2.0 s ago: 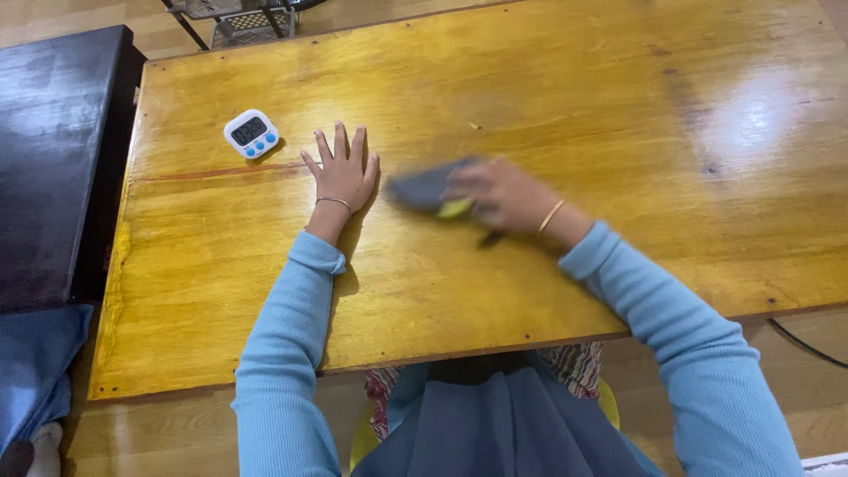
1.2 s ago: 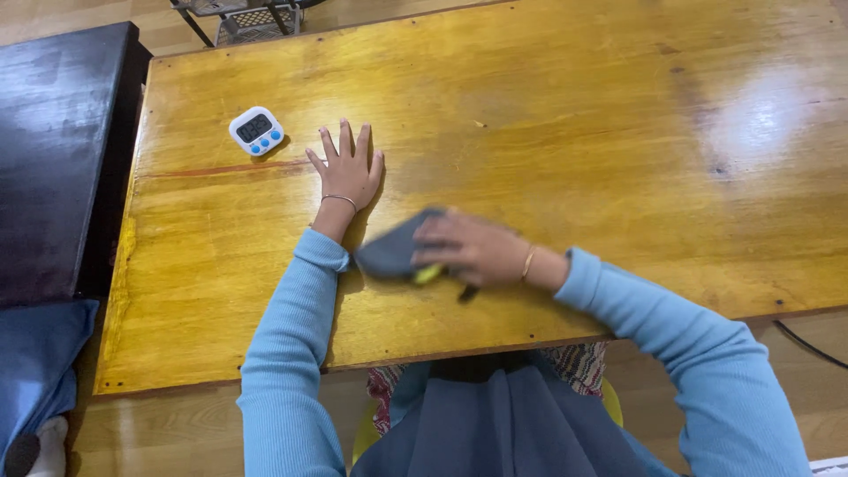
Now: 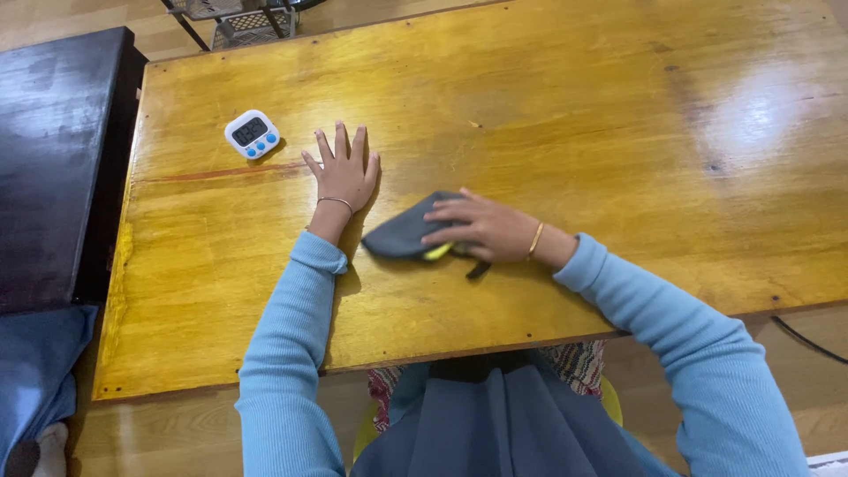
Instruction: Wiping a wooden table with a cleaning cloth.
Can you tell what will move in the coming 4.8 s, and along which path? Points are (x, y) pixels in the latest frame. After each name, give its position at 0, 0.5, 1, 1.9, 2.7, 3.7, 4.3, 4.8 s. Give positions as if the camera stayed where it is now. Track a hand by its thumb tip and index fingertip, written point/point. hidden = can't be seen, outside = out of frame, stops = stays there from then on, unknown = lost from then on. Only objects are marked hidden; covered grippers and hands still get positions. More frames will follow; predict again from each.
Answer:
grey and yellow cleaning cloth: (419, 229) (429, 211) (428, 210) (577, 90) (591, 89) (625, 78) (627, 77) (447, 178)
right hand: (462, 252)/(422, 248) (475, 235)/(436, 218) (473, 236)/(436, 219) (592, 127)/(579, 96) (597, 129)/(590, 97) (626, 115)/(622, 86) (625, 118)/(622, 85) (469, 213)/(450, 193)

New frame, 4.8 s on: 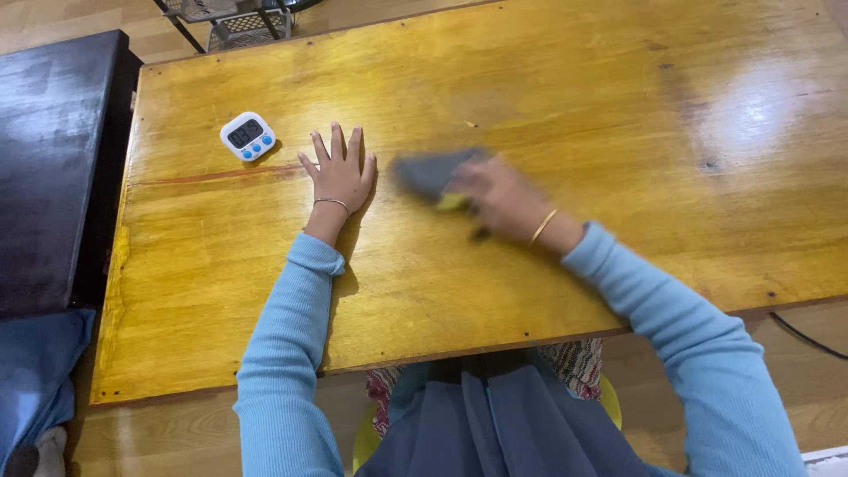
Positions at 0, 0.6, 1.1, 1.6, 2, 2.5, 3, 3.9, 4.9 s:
grey and yellow cleaning cloth: (444, 178) (563, 87) (446, 173) (520, 101) (554, 91) (420, 206) (555, 92) (562, 95) (520, 116)
right hand: (466, 212)/(447, 193) (578, 123)/(568, 95) (476, 200)/(454, 184) (536, 139)/(527, 110) (565, 132)/(553, 101) (455, 230)/(427, 215) (567, 130)/(556, 102) (581, 128)/(561, 106) (546, 144)/(522, 125)

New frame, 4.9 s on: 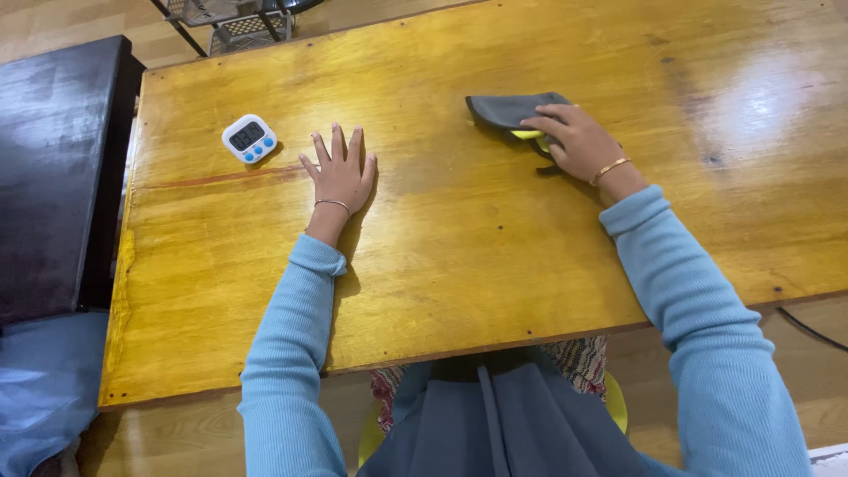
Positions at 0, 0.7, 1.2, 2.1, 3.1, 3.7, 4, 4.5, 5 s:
grey and yellow cleaning cloth: (521, 115) (518, 112) (530, 113) (559, 95) (549, 101) (552, 104) (551, 103) (463, 171) (488, 146)
right hand: (548, 143)/(523, 123) (544, 143)/(523, 120) (549, 144)/(526, 122) (574, 127)/(555, 102) (571, 131)/(544, 110) (573, 130)/(549, 108) (568, 132)/(547, 109) (487, 190)/(463, 173) (502, 174)/(482, 157)

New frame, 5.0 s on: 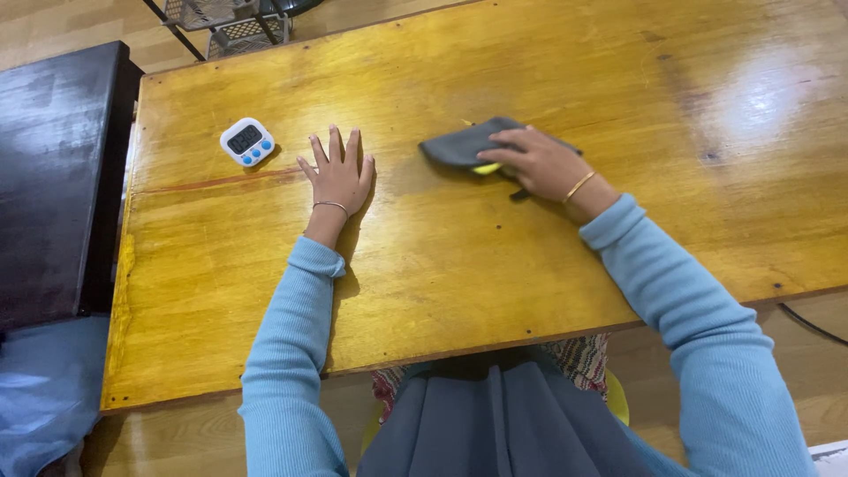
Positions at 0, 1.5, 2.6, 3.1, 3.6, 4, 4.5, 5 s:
grey and yellow cleaning cloth: (485, 147) (490, 141) (491, 142) (490, 142) (652, 67) (611, 79) (413, 246) (624, 72)
right hand: (499, 175)/(479, 158) (513, 162)/(488, 148) (515, 162)/(489, 148) (512, 162)/(488, 148) (669, 101)/(658, 78) (617, 112)/(604, 90) (448, 263)/(416, 254) (633, 105)/(623, 80)

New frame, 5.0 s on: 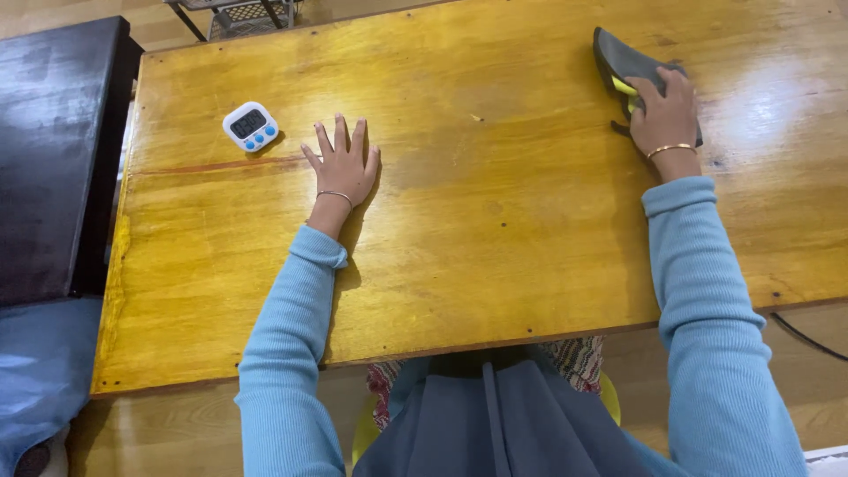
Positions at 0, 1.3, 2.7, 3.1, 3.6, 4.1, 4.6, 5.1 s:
grey and yellow cleaning cloth: (633, 74) (598, 88) (537, 278) (414, 151) (371, 144) (490, 223) (375, 140) (526, 278)
left hand: (376, 151)/(360, 119) (378, 149)/(364, 118) (521, 295)/(544, 256) (412, 163)/(412, 131) (378, 159)/(371, 124) (485, 242)/(502, 205) (380, 152)/(367, 115) (513, 296)/(543, 274)
right hand: (640, 107)/(632, 82) (604, 122)/(591, 97) (618, 90)/(601, 80) (613, 91)/(598, 82) stops

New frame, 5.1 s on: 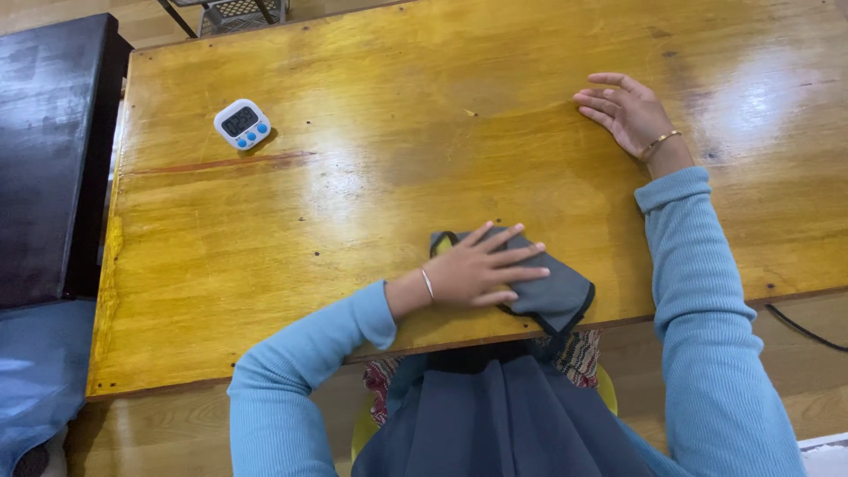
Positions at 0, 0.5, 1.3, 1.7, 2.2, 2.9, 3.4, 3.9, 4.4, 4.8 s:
grey and yellow cleaning cloth: (525, 276) (387, 142) (383, 141) (506, 245) (396, 146) (522, 267) (368, 140) (495, 233) (382, 148) (541, 282)
left hand: (513, 295)/(543, 271) (387, 155)/(381, 122) (392, 156)/(379, 122) (499, 263)/(521, 229) (396, 159)/(388, 123) (512, 291)/(538, 262) (371, 152)/(366, 120) (492, 251)/(514, 221) (391, 166)/(390, 130) (531, 308)/(560, 278)

